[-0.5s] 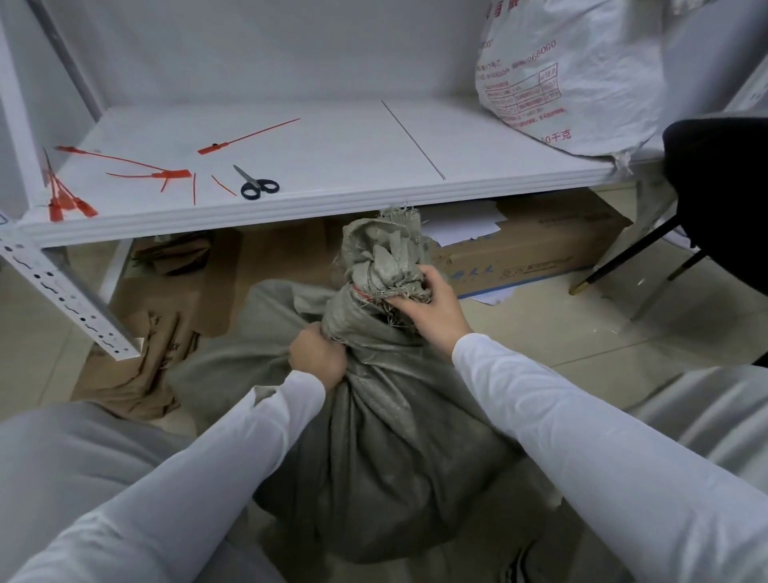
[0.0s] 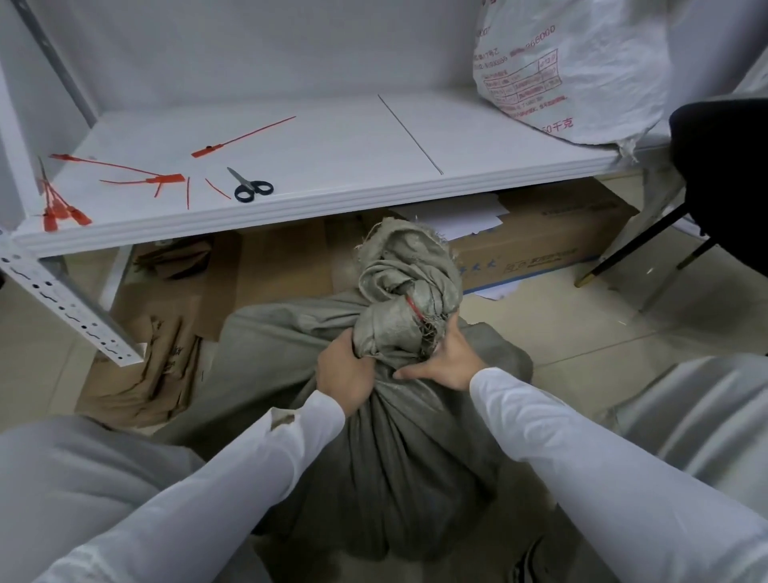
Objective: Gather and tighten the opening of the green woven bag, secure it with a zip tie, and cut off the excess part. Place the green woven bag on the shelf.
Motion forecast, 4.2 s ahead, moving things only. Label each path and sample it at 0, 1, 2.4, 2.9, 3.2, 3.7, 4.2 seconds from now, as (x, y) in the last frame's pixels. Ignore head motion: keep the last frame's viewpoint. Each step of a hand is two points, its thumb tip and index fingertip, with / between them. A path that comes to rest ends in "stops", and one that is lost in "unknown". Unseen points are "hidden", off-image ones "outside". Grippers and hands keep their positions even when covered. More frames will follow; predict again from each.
green woven bag: (366, 403) (506, 226) (507, 80) (492, 61) (483, 53) (484, 61) (483, 46)
left hand: (366, 346)/(370, 337) (537, 3)/outside (493, 19)/outside (457, 135)/(453, 45) (430, 138)/(410, 40) (388, 111)/(377, 10) (464, 159)/(448, 63)
right hand: (393, 376)/(444, 299) outside (470, 206)/(459, 89) (462, 107)/(453, 50) (453, 108)/(471, 4) (447, 131)/(462, 60) (469, 130)/(475, 48)

